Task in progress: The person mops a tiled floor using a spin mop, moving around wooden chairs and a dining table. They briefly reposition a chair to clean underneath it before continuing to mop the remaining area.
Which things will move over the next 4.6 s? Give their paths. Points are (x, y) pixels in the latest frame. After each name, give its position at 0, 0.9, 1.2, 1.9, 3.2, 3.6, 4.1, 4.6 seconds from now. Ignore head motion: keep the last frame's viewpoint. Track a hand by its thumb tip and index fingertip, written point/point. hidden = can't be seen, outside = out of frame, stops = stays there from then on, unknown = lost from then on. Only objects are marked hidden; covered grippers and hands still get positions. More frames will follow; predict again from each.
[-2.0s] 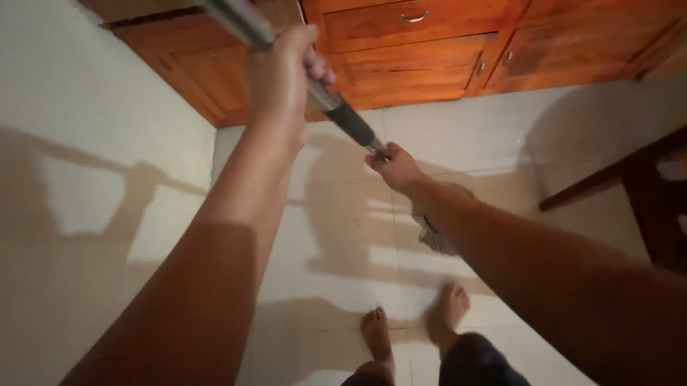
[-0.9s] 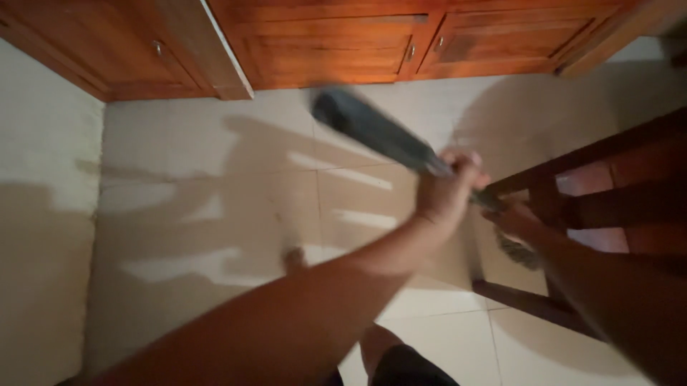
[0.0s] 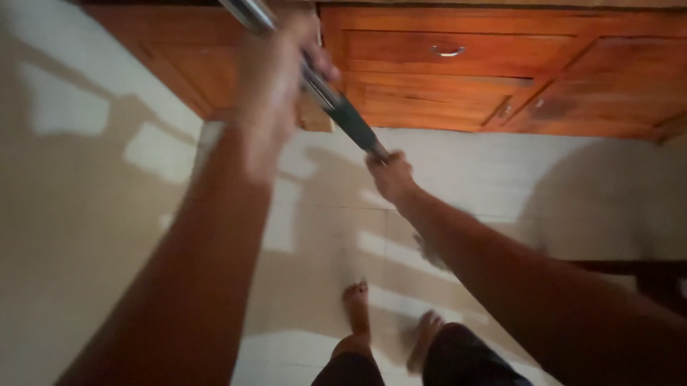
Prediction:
spin mop with metal handle: (372, 148) (269, 148) (404, 150) (272, 168) (548, 41) (528, 89) (561, 10) (439, 136)
left hand: (311, 21)/(314, 37) (126, 66)/(135, 85) (346, 100)/(350, 114) (132, 125)/(137, 148) (568, 17)/(553, 10) (514, 93)/(525, 94) (558, 20)/(556, 30) (382, 167)/(392, 161)
right hand: (368, 157)/(390, 162) (299, 164)/(308, 156) (419, 164)/(430, 156) (306, 176)/(322, 163) (535, 60)/(549, 38) (515, 98)/(521, 78) (562, 18)/(556, 28) (422, 136)/(442, 130)

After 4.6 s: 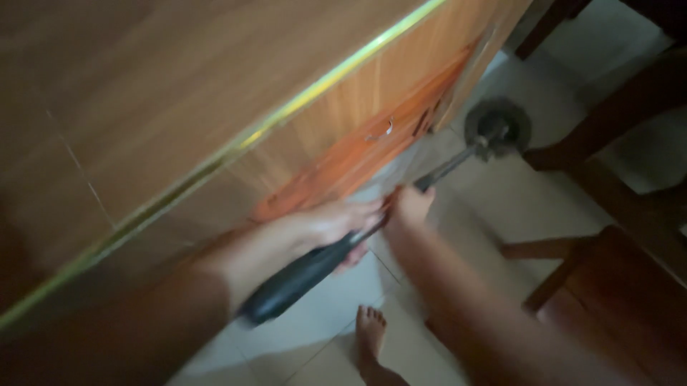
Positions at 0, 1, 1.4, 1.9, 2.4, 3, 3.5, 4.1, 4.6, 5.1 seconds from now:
spin mop with metal handle: (413, 191) (471, 179) (428, 262) (353, 338) (429, 279) (494, 273) (349, 306) (343, 263) (365, 235) (272, 250)
left hand: (361, 228)/(370, 221) (464, 191)/(475, 188) (394, 291)/(403, 273) outside/(295, 367) (398, 305)/(405, 293) (476, 290)/(484, 277) (301, 361)/(310, 347) (313, 281)/(304, 305) (328, 255)/(332, 258) (182, 221)/(229, 211)
right hand: (401, 188)/(419, 181) (459, 168)/(458, 183) (433, 239)/(436, 238) (362, 308)/(398, 307) (437, 252)/(439, 254) (500, 251)/(500, 254) (330, 305)/(354, 289) (343, 235)/(347, 242) (373, 233)/(367, 218) (256, 254)/(288, 232)

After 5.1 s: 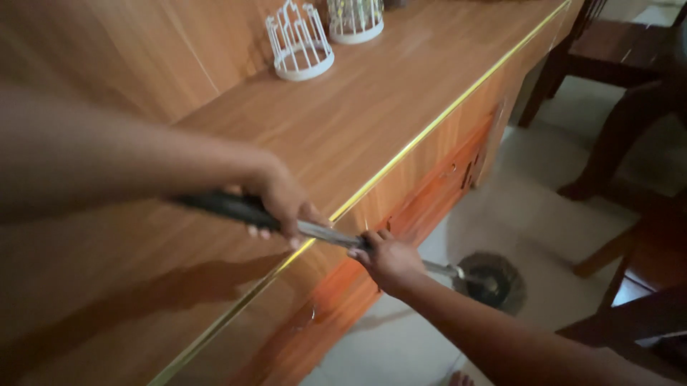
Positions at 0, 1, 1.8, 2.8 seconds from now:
spin mop with metal handle: (363, 244) (415, 145) (349, 165) hidden
dark wooden dining chair: (649, 284) (649, 284) (649, 284) outside
left hand: (316, 222)/(333, 220) (378, 71)/(391, 66) (398, 166)/(416, 144) (614, 174)/(572, 168)
right hand: (352, 251)/(365, 238) (401, 134)/(411, 132) (419, 173)/(434, 159) outside

